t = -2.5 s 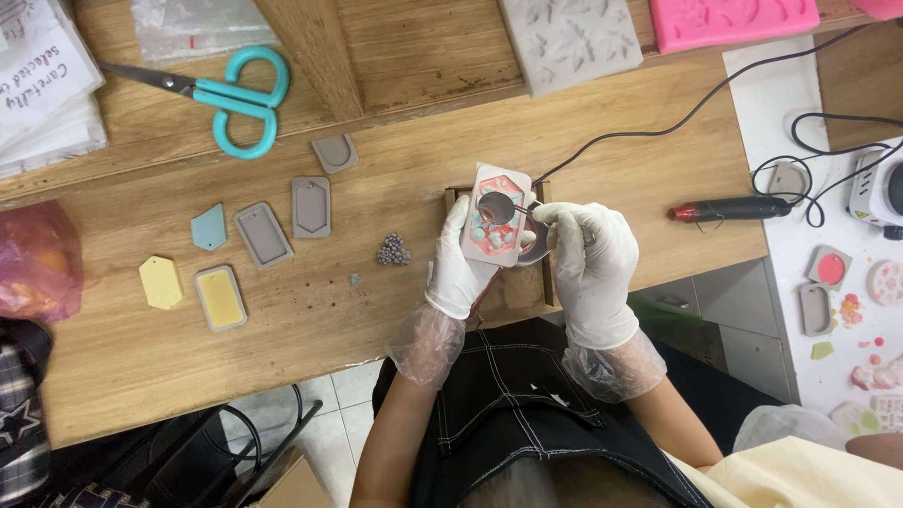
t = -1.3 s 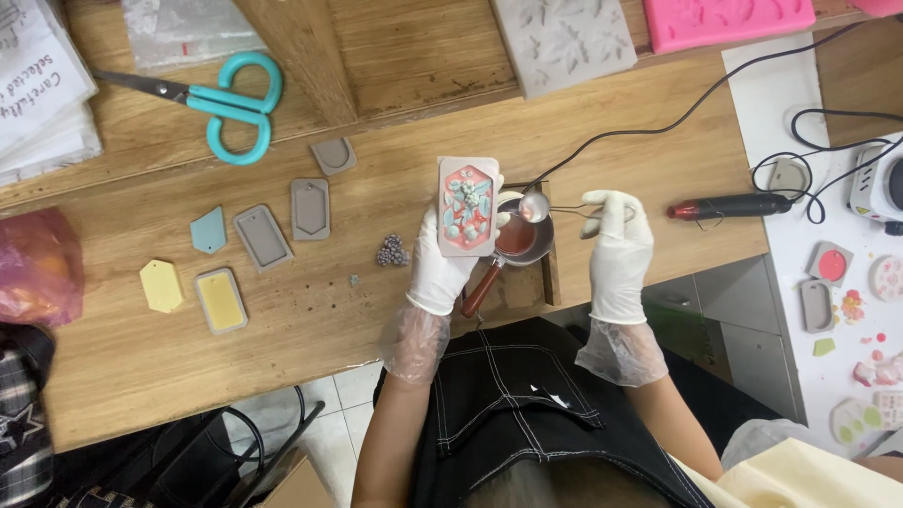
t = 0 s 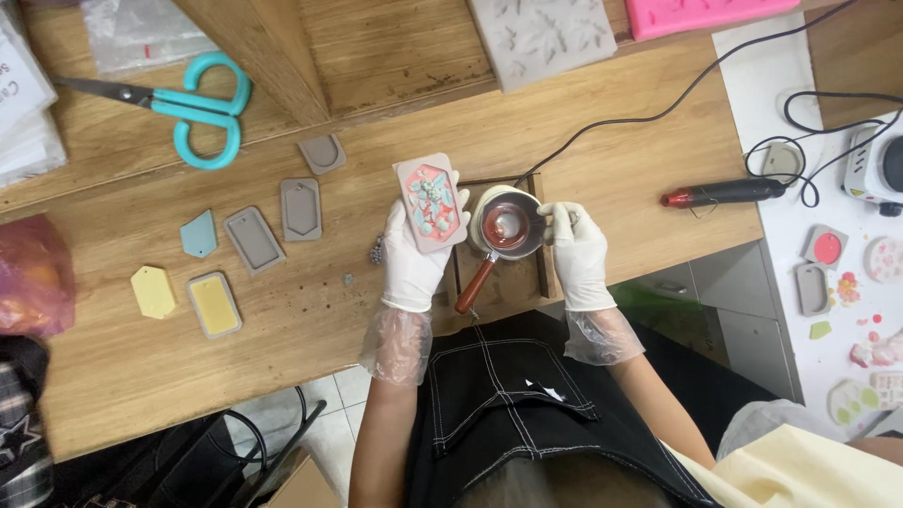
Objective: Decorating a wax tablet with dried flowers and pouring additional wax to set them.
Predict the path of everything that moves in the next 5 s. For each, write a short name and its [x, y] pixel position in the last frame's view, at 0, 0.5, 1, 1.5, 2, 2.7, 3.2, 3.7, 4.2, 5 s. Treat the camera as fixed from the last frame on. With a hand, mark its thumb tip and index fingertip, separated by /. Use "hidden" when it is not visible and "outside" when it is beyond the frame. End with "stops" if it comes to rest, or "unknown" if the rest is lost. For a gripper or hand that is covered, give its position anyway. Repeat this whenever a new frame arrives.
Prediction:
grey silicone mold for the large hexagonal tablet: [430, 203] [413, 206] [420, 220] [434, 234] [431, 237] [424, 238] [422, 239] [423, 239] [423, 237] [429, 247]
pink wax tablet with blue flowers: [430, 203] [415, 206] [420, 220] [435, 234] [431, 237] [426, 238] [423, 239] [424, 239] [425, 237] [429, 247]
small pale wax flower: [427, 190] [411, 195] [418, 210] [431, 223] [428, 225] [423, 226] [420, 228] [421, 228] [422, 226] [427, 236]
left hand: [397, 199]/[430, 173] [384, 203]/[415, 177] [397, 213]/[422, 194] [412, 230]/[439, 208] [404, 232]/[433, 209] [400, 235]/[426, 211] [396, 236]/[421, 213] [396, 237]/[422, 212] [399, 234]/[425, 211] [398, 237]/[433, 219]
right hand: [556, 207]/[543, 212] [551, 256]/[534, 259] [536, 252]/[508, 253] [500, 255]/[480, 249] [505, 254]/[485, 251] [494, 258]/[484, 260] [490, 253]/[478, 251] [488, 250]/[482, 255] [494, 254]/[482, 256] [554, 213]/[555, 197]

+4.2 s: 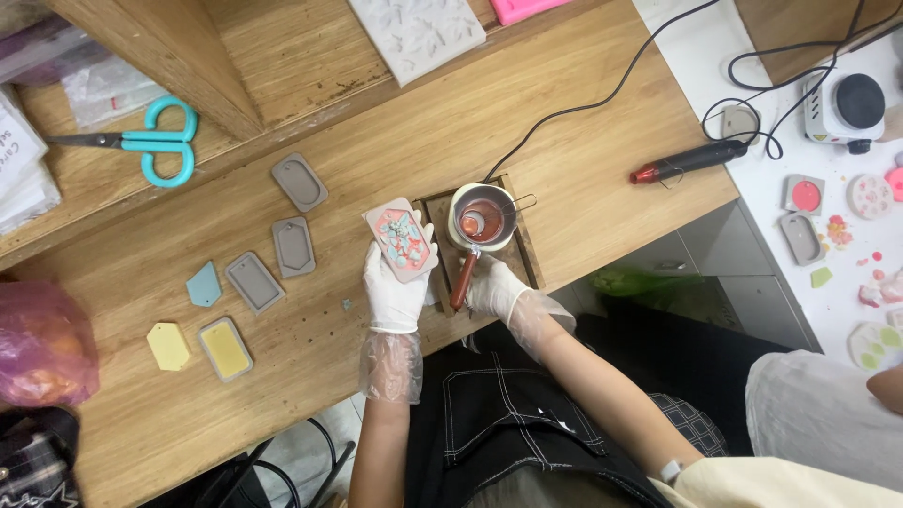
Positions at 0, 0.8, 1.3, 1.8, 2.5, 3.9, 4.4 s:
grey silicone mold for the large hexagonal tablet: [399, 240] [406, 249] [456, 234] [488, 228] [450, 298] [403, 339] [397, 350]
pink wax tablet with blue flowers: [401, 240] [406, 249] [456, 234] [488, 230] [450, 298] [402, 336] [397, 347]
small pale wax flower: [397, 230] [403, 238] [457, 217] [488, 203] [444, 267] [398, 309] [395, 322]
left hand: [375, 240]/[398, 215] [375, 243]/[407, 222] [425, 225]/[437, 216] [436, 203]/[476, 200] [398, 240]/[414, 262] [342, 280]/[371, 278] [338, 290]/[375, 282]
right hand: [479, 251]/[467, 254] [520, 198]/[521, 185] [557, 197]/[553, 175] [528, 163]/[506, 175] [471, 215]/[447, 218] [424, 261]/[406, 269] [425, 275]/[400, 277]

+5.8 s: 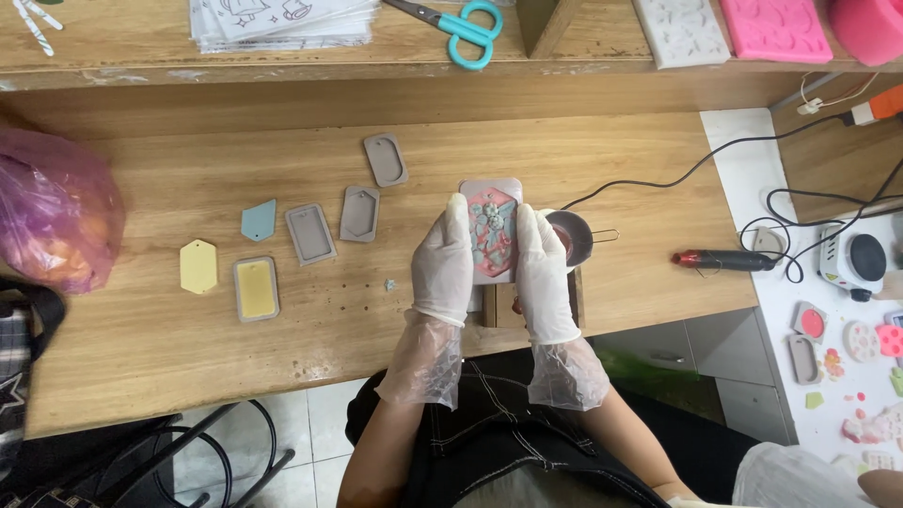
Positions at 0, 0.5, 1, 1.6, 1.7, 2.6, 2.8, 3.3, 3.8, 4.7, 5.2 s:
grey silicone mold for the large hexagonal tablet: [491, 231] [493, 230] [495, 230] [496, 229] [497, 229] [466, 203] [485, 206] [485, 243] [486, 243] [509, 243] [511, 255]
pink wax tablet with blue flowers: [491, 231] [493, 230] [495, 230] [497, 228] [497, 228] [467, 202] [487, 207] [485, 243] [484, 242] [529, 235] [509, 243]
small pale wax flower: [491, 212] [494, 209] [495, 208] [498, 205] [497, 205] [454, 188] [476, 195] [463, 241] [461, 239] [545, 240] [563, 225]
left hand: [457, 202]/[475, 207] [456, 198]/[483, 215] [452, 195]/[484, 212] [454, 196]/[487, 217] [455, 195]/[485, 222] [431, 207]/[457, 201] [460, 216]/[480, 212] [440, 203]/[459, 219] [424, 205]/[459, 216] [477, 219]/[503, 218] [469, 227]/[485, 221]
right hand: [525, 213]/[505, 214] [529, 211]/[504, 211] [536, 213]/[515, 208] [541, 212]/[517, 209] [542, 212]/[517, 209] [524, 216]/[500, 230] [543, 213]/[522, 210] [542, 217]/[523, 226] [542, 214]/[509, 227] [498, 256]/[496, 226] [539, 220]/[516, 214]

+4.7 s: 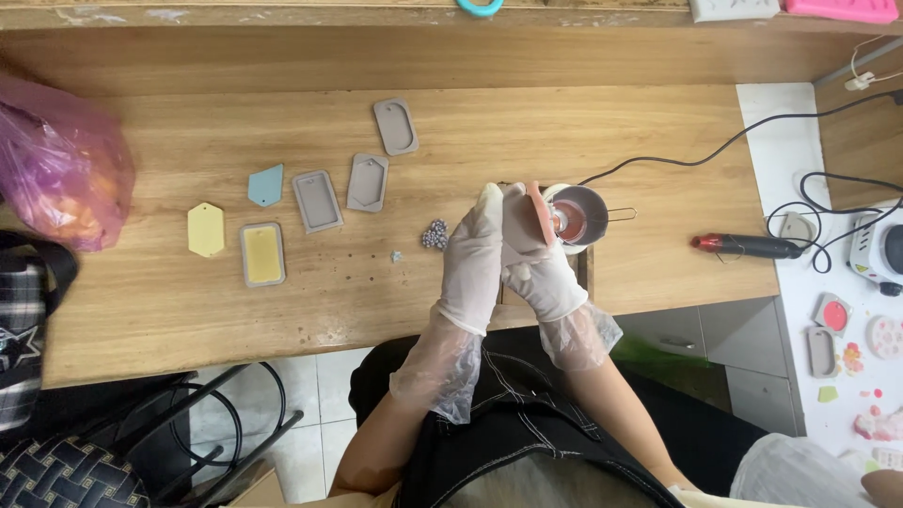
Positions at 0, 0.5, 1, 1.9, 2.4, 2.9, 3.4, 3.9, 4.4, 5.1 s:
grey silicone mold for the large hexagonal tablet: [521, 222] [522, 235] [460, 234] [446, 238] [445, 250] [453, 259] [456, 270] [457, 274] stops
pink wax tablet with blue flowers: [542, 214] [521, 222] [456, 233] [441, 237] [440, 250] [448, 260] [451, 271] [452, 276] stops
small metal spoon with wire handle: [587, 217] [587, 217] [587, 217] [587, 217] [569, 207] [581, 193] [576, 200] [572, 211] [572, 214] [570, 219]
small pale wax flower: [559, 220] [578, 205] [578, 205] [578, 205] [578, 205] [578, 205] [558, 212] [550, 219] [551, 223] [547, 227]
left hand: [489, 196]/[516, 195] [480, 203]/[497, 198] [407, 204]/[450, 198] [400, 207]/[440, 211] [396, 225]/[430, 219] [399, 236]/[440, 233] [402, 255]/[437, 245] [404, 259]/[441, 252] [404, 261]/[440, 254] [400, 266]/[437, 257]
right hand: [508, 235]/[508, 204] [554, 199]/[530, 191] [499, 203]/[482, 209] [612, 188]/[612, 188] [586, 205]/[587, 207] [577, 204]/[573, 200] [571, 211]/[568, 208] [567, 213]/[563, 214] [567, 231]/[568, 223] [564, 238]/[563, 228]

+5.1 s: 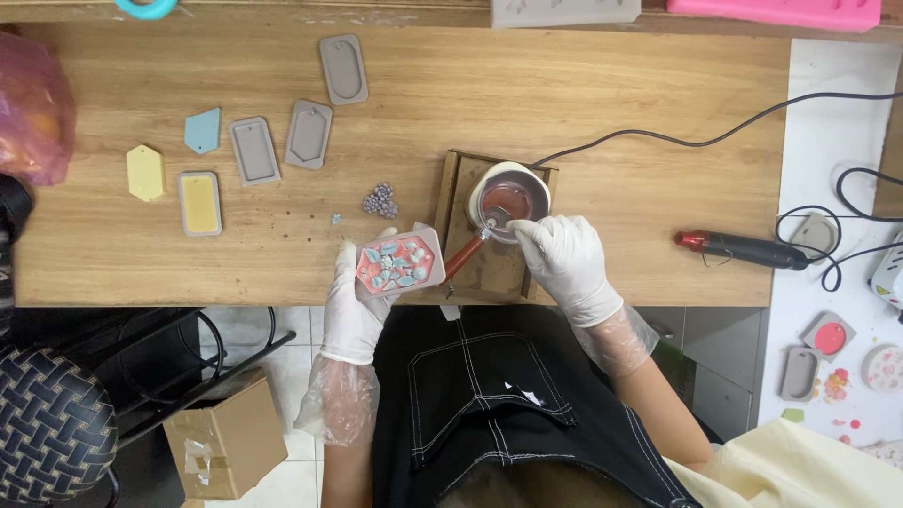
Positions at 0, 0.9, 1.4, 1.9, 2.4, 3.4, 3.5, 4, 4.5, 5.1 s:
grey silicone mold for the large hexagonal tablet: [402, 262] [404, 272] [392, 289] [358, 281] [259, 267] [280, 232] [280, 233] [275, 231] [277, 226] [251, 236]
pink wax tablet with blue flowers: [395, 264] [398, 274] [388, 291] [353, 282] [255, 269] [275, 233] [275, 234] [269, 232] [271, 226] [245, 238]
small metal spoon with wire handle: [509, 222] [519, 218] [517, 200] [479, 194] [331, 125] [309, 116] [307, 124] [360, 120] [508, 215] [439, 212]
small pale wax flower: [490, 224] [499, 223] [495, 204] [445, 202] [305, 131] [294, 117] [288, 152] stops
left hand: [341, 246]/[387, 237] [344, 263]/[383, 249] [332, 286]/[369, 268] [298, 271]/[338, 258] [195, 262]/[240, 248] [221, 218]/[261, 214] [223, 218]/[259, 215] [215, 216]/[253, 211] [214, 211]/[253, 207] [187, 237]/[225, 220]
right hand: [519, 233]/[515, 223] [535, 221]/[534, 219] [560, 182]/[548, 186] [543, 178]/[532, 182] [366, 104]/[368, 109] [356, 121]/[357, 116] [351, 122]/[353, 118] [474, 132]/[465, 126] [566, 217]/[579, 214] [381, 221]/[381, 215]

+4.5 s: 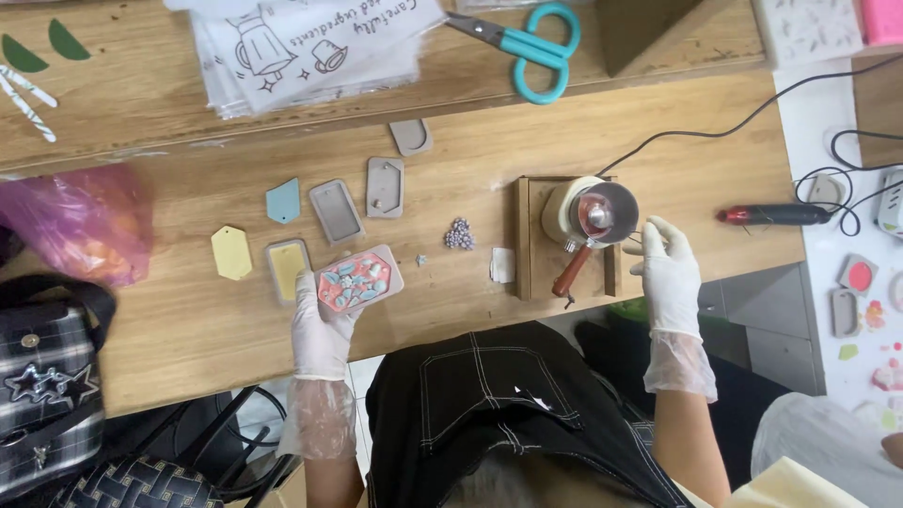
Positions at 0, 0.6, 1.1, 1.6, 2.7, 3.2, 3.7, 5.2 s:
grey silicone mold for the large hexagonal tablet: [360, 279] [332, 294] [346, 286] [366, 273] [421, 246] [427, 249] [433, 253] [459, 232]
pink wax tablet with blue flowers: [354, 281] [326, 297] [342, 288] [362, 275] [419, 246] [426, 250] [429, 245] [403, 227]
tiny blue wax piece: [420, 260] [420, 247] [403, 235] [376, 213] [376, 213] [376, 213] [376, 213] hidden
small grey silicone tag mold: [384, 188] [384, 188] [384, 188] [400, 191] [388, 217] [388, 217] [388, 217] hidden
left hand: [300, 275]/[333, 265] [272, 306]/[302, 283] [292, 294]/[322, 276] [310, 279]/[338, 269] [372, 238]/[393, 235] [367, 236]/[406, 229] [384, 238]/[414, 227] [355, 229]/[395, 199]
right hand: [651, 224]/[655, 220] [436, 259]/[434, 253] [416, 204]/[419, 191] [419, 206]/[433, 199] [452, 216]/[443, 219] [463, 209]/[451, 217] [473, 205]/[437, 216] [470, 206]/[459, 215]

